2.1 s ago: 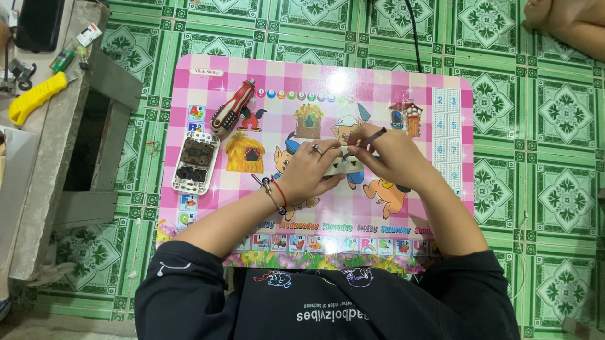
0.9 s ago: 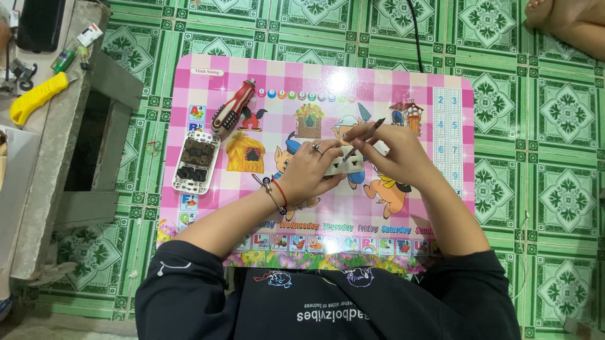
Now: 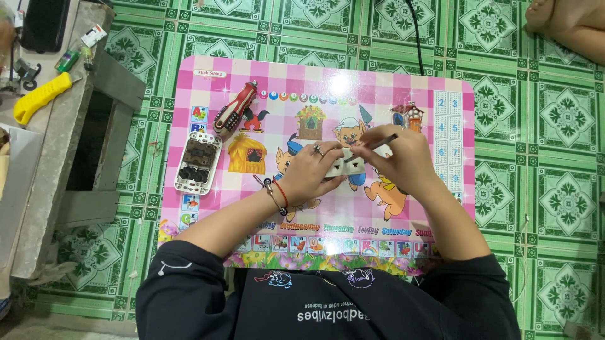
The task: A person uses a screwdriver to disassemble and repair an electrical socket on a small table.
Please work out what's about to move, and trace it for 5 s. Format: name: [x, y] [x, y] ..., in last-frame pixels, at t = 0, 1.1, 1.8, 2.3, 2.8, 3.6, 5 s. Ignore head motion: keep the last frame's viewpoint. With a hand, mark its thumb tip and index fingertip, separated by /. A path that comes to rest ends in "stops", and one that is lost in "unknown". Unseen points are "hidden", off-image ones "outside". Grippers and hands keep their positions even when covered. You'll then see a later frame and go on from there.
thin dark metal screwdriver: [372, 147] [375, 142] [370, 145] [364, 148] [367, 148] [359, 149] [372, 157]
right hand: [358, 149]/[361, 140] [371, 143]/[370, 111] [367, 145]/[373, 117] [356, 150]/[358, 140] [364, 147]/[355, 140] [346, 149]/[355, 148] [372, 157]/[371, 143]

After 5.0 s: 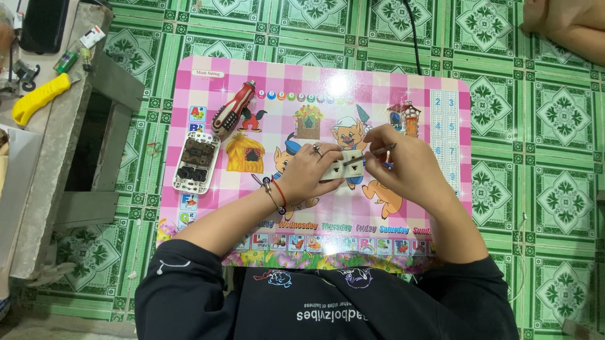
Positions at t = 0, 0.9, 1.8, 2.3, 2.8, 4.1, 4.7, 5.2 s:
thin dark metal screwdriver: [369, 156] [379, 149] hidden hidden [386, 147] [397, 153] [445, 158] [433, 156]
left hand: [342, 180]/[342, 158] [356, 177]/[365, 145] [363, 158]/[364, 160] [357, 155]/[359, 150] [355, 160]/[362, 141] [357, 165]/[343, 134] [354, 180]/[343, 145] [362, 181]/[350, 140]
right hand: [369, 156]/[368, 142] [368, 151]/[378, 139] [368, 143]/[370, 131] [366, 145]/[366, 136] [393, 144]/[393, 133] [414, 153]/[419, 149] [477, 154]/[480, 155] [469, 154]/[466, 154]

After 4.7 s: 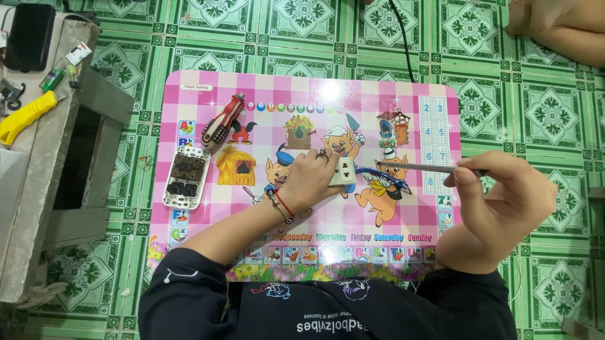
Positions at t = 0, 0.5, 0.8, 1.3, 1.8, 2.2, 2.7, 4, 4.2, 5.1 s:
thin dark metal screwdriver: [433, 169] [421, 168] [398, 173] [395, 178] [380, 181] [394, 171] [382, 178] [424, 172] [417, 170] [391, 137]
left hand: [347, 190]/[334, 154] [354, 191]/[340, 150] [356, 182]/[346, 143] [355, 177]/[346, 145] [355, 177]/[347, 143] [361, 184]/[348, 145] [360, 182]/[351, 147] [357, 189]/[342, 156] [353, 190]/[343, 158] [350, 186]/[341, 157]
right hand: [465, 166]/[468, 165] [456, 166]/[454, 165] [416, 175]/[421, 170] [413, 181]/[411, 175] [390, 195]/[392, 189] [413, 182]/[417, 174] [379, 187]/[390, 179] [421, 169]/[415, 172] [412, 166]/[408, 170] [385, 131]/[380, 137]

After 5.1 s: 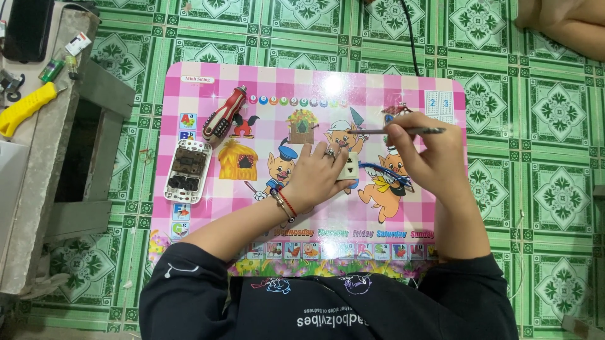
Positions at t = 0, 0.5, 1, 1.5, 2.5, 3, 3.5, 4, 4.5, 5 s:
thin dark metal screwdriver: [396, 131] [359, 108] [409, 114] [379, 144] [394, 138] [398, 132] stops
left hand: [353, 181]/[344, 151] [354, 182]/[343, 151] [353, 180]/[342, 152] [351, 183]/[336, 154] [348, 160]/[349, 156] [344, 151]/[344, 145] [338, 146]/[341, 138] [337, 144]/[341, 134] stops
right hand: [390, 125]/[385, 132] [364, 97]/[356, 106] [412, 95]/[401, 114] [379, 137]/[374, 146] [397, 130]/[387, 140] [400, 125]/[388, 136] [405, 121]/[392, 128] stops

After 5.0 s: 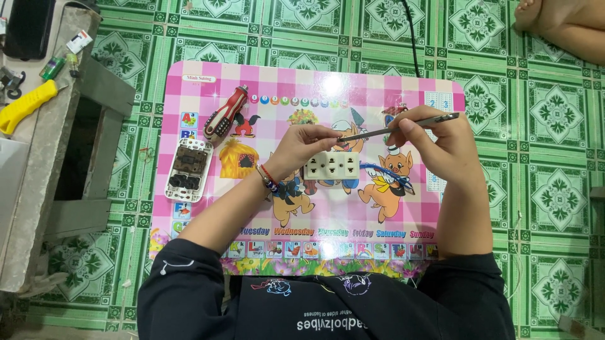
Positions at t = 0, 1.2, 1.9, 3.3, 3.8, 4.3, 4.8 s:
thin dark metal screwdriver: [398, 128] [385, 142] [372, 147] [360, 141] [342, 142] [336, 139] [350, 141]
white power socket with blue wires: [332, 166] [332, 166] [335, 169] [335, 161] [329, 167] [320, 172] [322, 171]
left hand: [338, 141]/[342, 133] [338, 144]/[345, 132] [336, 153]/[347, 142] [345, 153]/[350, 133] [344, 144]/[346, 144] [337, 146]/[347, 145] [344, 148]/[348, 147]
right hand: [404, 122]/[390, 130] [377, 135]/[376, 143] [363, 144]/[365, 148] [338, 151]/[341, 148] [329, 154]/[332, 151] [324, 155]/[321, 146] [325, 157]/[321, 148]

